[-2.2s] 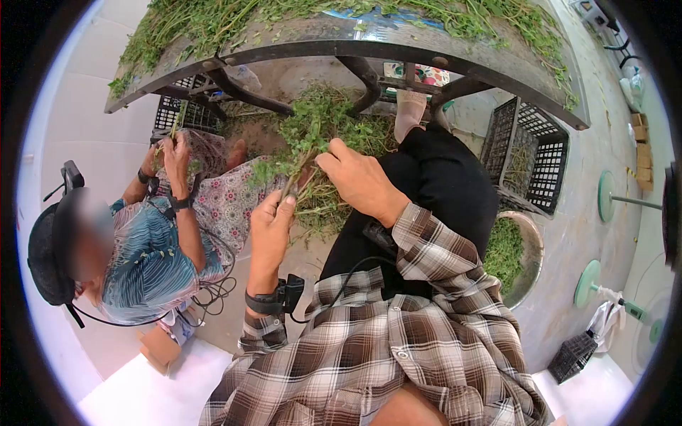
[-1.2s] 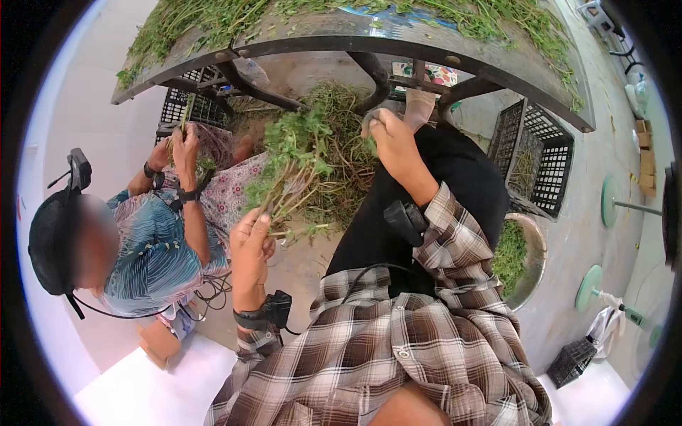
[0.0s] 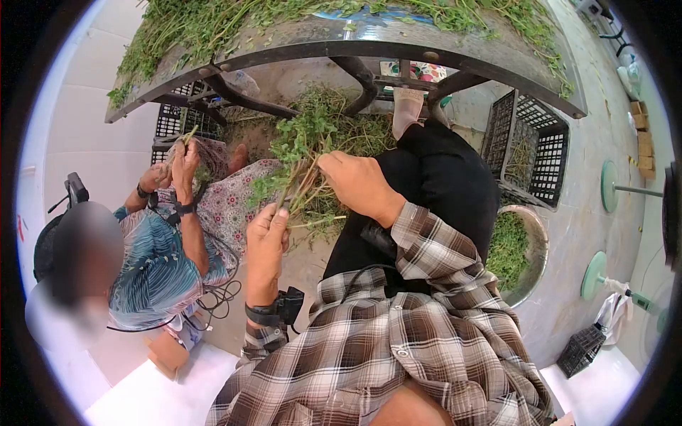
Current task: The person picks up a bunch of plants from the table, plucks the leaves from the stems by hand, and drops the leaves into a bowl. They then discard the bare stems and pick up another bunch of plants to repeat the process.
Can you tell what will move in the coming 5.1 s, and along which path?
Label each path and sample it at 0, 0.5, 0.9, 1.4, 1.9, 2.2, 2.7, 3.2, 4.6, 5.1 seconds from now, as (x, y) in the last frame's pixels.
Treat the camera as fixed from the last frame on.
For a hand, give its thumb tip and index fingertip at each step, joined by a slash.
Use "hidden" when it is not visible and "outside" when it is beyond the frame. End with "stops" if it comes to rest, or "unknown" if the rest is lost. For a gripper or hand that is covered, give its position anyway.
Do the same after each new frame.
bunch of leafy green stems: (298, 170) (294, 172) (310, 161) (320, 167) (306, 172) (311, 173) (302, 179) (308, 185) (308, 186) (314, 184)
handful of plucked green leaves: hidden (374, 145) (542, 205) hidden hidden hidden hidden hidden hidden hidden
left hand: (284, 209)/(290, 206) (266, 214)/(270, 214) (276, 205)/(283, 199) (284, 208)/(292, 209) (281, 213)/(286, 210) (281, 210)/(289, 207) (274, 220)/(279, 214) (283, 224)/(290, 224) (275, 228)/(283, 221) (280, 229)/(285, 222)
right hand: (330, 176)/(329, 170) (384, 126)/(383, 119) (554, 203)/(553, 193) (527, 190)/(527, 176) (347, 184)/(337, 172) (349, 181)/(343, 173) (374, 145)/(371, 137) (344, 189)/(331, 183) (355, 177)/(351, 170) (369, 155)/(373, 154)

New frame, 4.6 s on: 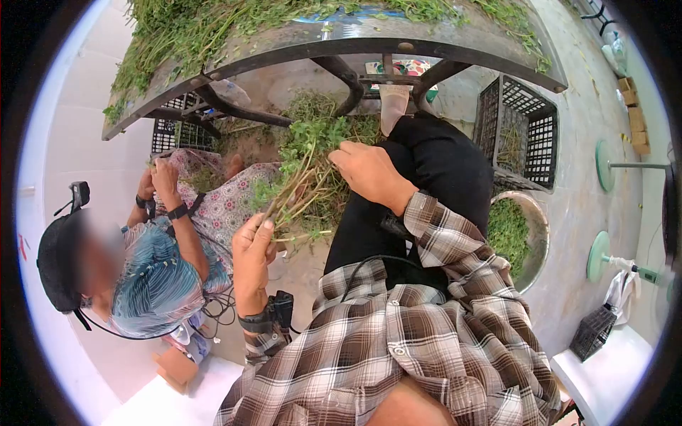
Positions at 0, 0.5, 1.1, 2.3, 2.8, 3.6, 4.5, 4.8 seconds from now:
bunch of leafy green stems: (298, 179) (304, 177) (301, 182) (311, 185) (299, 176) (285, 171) (275, 177) (264, 179)
left hand: (268, 221)/(276, 215) (273, 221)/(278, 216) (270, 224)/(279, 221) (281, 225)/(288, 231) (266, 216)/(271, 212) (250, 213)/(259, 209) (248, 223)/(256, 220) (234, 232)/(244, 227)
right hand: (343, 169)/(339, 162) (356, 146)/(360, 146) (339, 166)/(329, 157) (354, 174)/(353, 170) (369, 120)/(369, 127) (331, 154)/(317, 144) (341, 148)/(341, 140) (385, 109)/(379, 110)

